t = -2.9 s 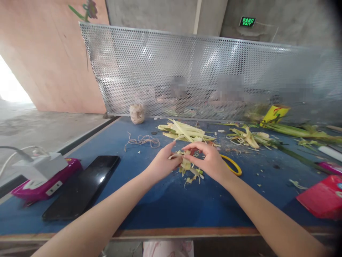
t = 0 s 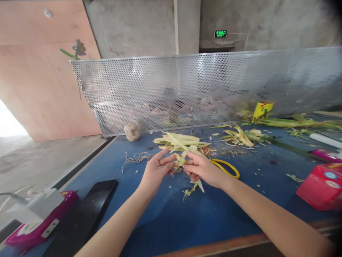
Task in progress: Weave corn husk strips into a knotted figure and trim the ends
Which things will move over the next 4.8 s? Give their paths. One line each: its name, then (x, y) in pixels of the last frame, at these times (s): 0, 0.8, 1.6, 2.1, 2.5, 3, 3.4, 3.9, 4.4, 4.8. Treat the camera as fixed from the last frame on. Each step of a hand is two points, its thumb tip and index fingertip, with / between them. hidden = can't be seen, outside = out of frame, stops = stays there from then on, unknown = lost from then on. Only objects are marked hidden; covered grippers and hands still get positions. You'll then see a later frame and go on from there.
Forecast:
knotted corn husk strips: (180, 160) (183, 161) (183, 163) (184, 163) (183, 165) (181, 166) (182, 165) (180, 168) (176, 165) (179, 166)
left hand: (177, 162)/(170, 148) (177, 160)/(171, 145) (175, 160)/(159, 145) (184, 172)/(171, 150) (184, 165)/(164, 147) (183, 163)/(164, 149) (185, 165)/(169, 149) (187, 171)/(171, 149) (179, 164)/(160, 146) (181, 162)/(164, 146)
right hand: (182, 167)/(179, 162) (181, 162)/(182, 165) (181, 160)/(182, 166) (182, 160)/(185, 160) (181, 160)/(177, 171) (182, 161)/(172, 164) (183, 162)/(173, 159) (182, 162)/(177, 165) (186, 168)/(188, 172) (179, 173)/(177, 167)

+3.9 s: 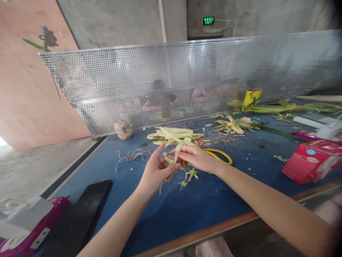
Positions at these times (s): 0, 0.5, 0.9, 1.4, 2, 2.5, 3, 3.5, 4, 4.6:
knotted corn husk strips: (174, 161) (170, 159) (173, 160) (174, 158) (177, 155) (178, 155) (174, 157) (176, 159) (177, 158) (173, 159)
left hand: (181, 164)/(164, 143) (173, 158)/(152, 141) (174, 155)/(157, 141) (174, 157)/(150, 136) (179, 164)/(150, 137) (183, 169)/(153, 139) (178, 159)/(154, 138) (180, 160)/(157, 139) (180, 161)/(161, 139) (177, 159)/(159, 140)
right hand: (176, 155)/(170, 159) (180, 161)/(182, 164) (173, 166)/(171, 161) (170, 163)/(179, 170) (173, 159)/(174, 160) (178, 148)/(177, 157) (173, 157)/(172, 167) (175, 159)/(174, 159) (177, 152)/(178, 154) (178, 163)/(172, 161)

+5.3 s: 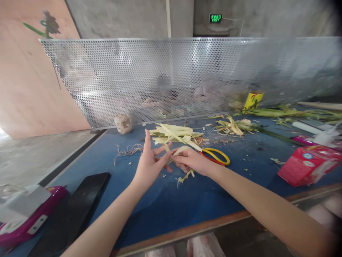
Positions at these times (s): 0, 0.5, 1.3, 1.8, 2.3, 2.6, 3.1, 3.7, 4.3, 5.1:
knotted corn husk strips: (173, 154) (175, 155) (174, 150) (179, 147) (176, 151) (173, 156) (166, 154) stops
left hand: (173, 153)/(146, 131) (173, 152)/(149, 131) (175, 155)/(158, 136) (177, 156)/(161, 138) (174, 158)/(161, 134) (179, 159)/(160, 135) (171, 153)/(157, 135) (170, 148)/(159, 135) (170, 149)/(159, 137) (168, 149)/(151, 135)
right hand: (170, 156)/(171, 161) (170, 160)/(177, 164) (174, 154)/(173, 151) (178, 144)/(179, 149) (176, 146)/(172, 155) (174, 152)/(174, 166) (178, 147)/(172, 152) (184, 152)/(175, 154) (178, 147)/(175, 157) (179, 161)/(168, 144)

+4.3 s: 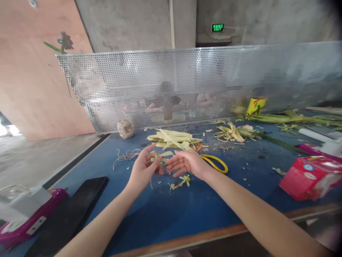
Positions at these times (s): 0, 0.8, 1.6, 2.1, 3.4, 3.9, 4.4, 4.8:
knotted corn husk strips: (160, 158) (162, 159) (161, 159) (166, 162) (169, 157) (169, 158) (168, 160) (167, 161)
left hand: (164, 156)/(156, 143) (163, 156)/(148, 141) (166, 158)/(155, 142) (166, 157)/(158, 142) (169, 165)/(151, 138) (172, 166)/(151, 141) (170, 161)/(156, 145) (169, 161)/(156, 145)
right hand: (173, 154)/(170, 164) (174, 168)/(164, 151) (171, 160)/(162, 158) (165, 164)/(160, 160) (167, 160)/(166, 160) (169, 154)/(169, 160) (167, 157)/(162, 160) (168, 157)/(159, 157)

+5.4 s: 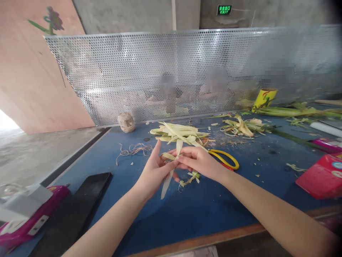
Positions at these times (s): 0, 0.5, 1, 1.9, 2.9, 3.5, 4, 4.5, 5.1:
knotted corn husk strips: (176, 158) (178, 160) (178, 158) (175, 155) (170, 153) (172, 154) (174, 155) (175, 156) (174, 159)
left hand: (179, 162)/(158, 139) (185, 168)/(157, 135) (178, 155)/(158, 136) (178, 159)/(163, 140) (173, 155)/(160, 138) (176, 157)/(161, 136) (175, 159)/(161, 135) (178, 159)/(165, 138) (180, 164)/(158, 138)
right hand: (176, 158)/(170, 158) (177, 163)/(175, 162) (177, 156)/(176, 162) (182, 157)/(182, 151) (178, 164)/(172, 165) (180, 153)/(178, 154) (179, 154)/(178, 155) (180, 158)/(179, 150) (179, 163)/(181, 165)

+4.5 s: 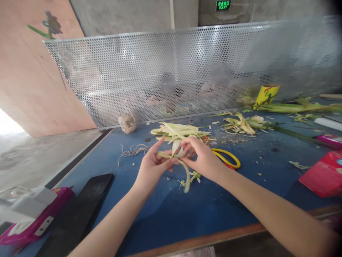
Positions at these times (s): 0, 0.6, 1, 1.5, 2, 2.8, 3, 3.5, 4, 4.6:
knotted corn husk strips: (175, 157) (175, 159) (178, 161) (179, 159) (177, 160) (177, 164) (175, 164) (177, 164) (176, 166) (177, 171)
left hand: (179, 160)/(165, 139) (181, 165)/(158, 139) (184, 169)/(162, 142) (186, 169)/(165, 140) (179, 163)/(161, 142) (182, 171)/(166, 145) (185, 173)/(168, 145) (182, 165)/(168, 145) (184, 169)/(161, 143) (185, 170)/(156, 144)
right hand: (181, 158)/(179, 150) (179, 164)/(182, 165) (179, 161)/(182, 161) (179, 160)/(183, 157) (186, 160)/(188, 161) (181, 167)/(176, 171) (181, 166)/(178, 167) (181, 160)/(178, 158) (177, 163)/(177, 161) (179, 171)/(179, 169)

